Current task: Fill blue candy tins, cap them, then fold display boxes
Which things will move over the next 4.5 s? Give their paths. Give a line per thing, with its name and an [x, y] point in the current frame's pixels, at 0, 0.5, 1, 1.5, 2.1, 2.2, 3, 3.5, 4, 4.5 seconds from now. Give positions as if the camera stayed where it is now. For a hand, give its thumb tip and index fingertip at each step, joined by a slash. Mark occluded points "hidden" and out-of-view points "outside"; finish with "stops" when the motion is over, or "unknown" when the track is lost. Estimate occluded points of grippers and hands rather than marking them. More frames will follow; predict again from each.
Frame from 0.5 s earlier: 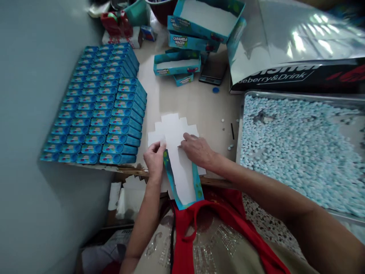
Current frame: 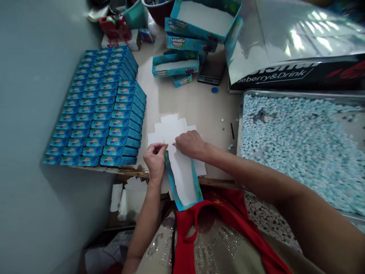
blue cardboard display box: [184, 174] [181, 174] [183, 176] [184, 176] [184, 175] [185, 177] [183, 172] [170, 165] [166, 111] [171, 122]
left hand: [163, 144]/[161, 146] [163, 145]/[163, 147] [168, 149]/[165, 143] [169, 144]/[172, 145] [170, 148]/[170, 151] [174, 152]/[171, 149] [176, 144]/[174, 145] [148, 160]/[144, 153] [178, 129]/[171, 120] [180, 129]/[170, 131]
right hand: [174, 144]/[179, 144] [176, 144]/[167, 143] [185, 147]/[180, 144] [184, 143]/[180, 144] [182, 141]/[182, 144] [181, 147]/[181, 145] unknown

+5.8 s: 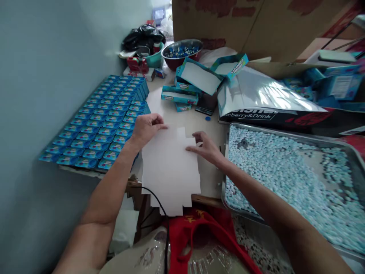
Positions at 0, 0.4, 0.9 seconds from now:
flat white die-cut box blank: [171, 169] [183, 175] [186, 186]
left hand: [169, 123]/[163, 124] [155, 143]/[163, 140] [169, 163]/[171, 152]
right hand: [185, 148]/[190, 138] [201, 153]/[196, 140] [189, 152]/[185, 151]

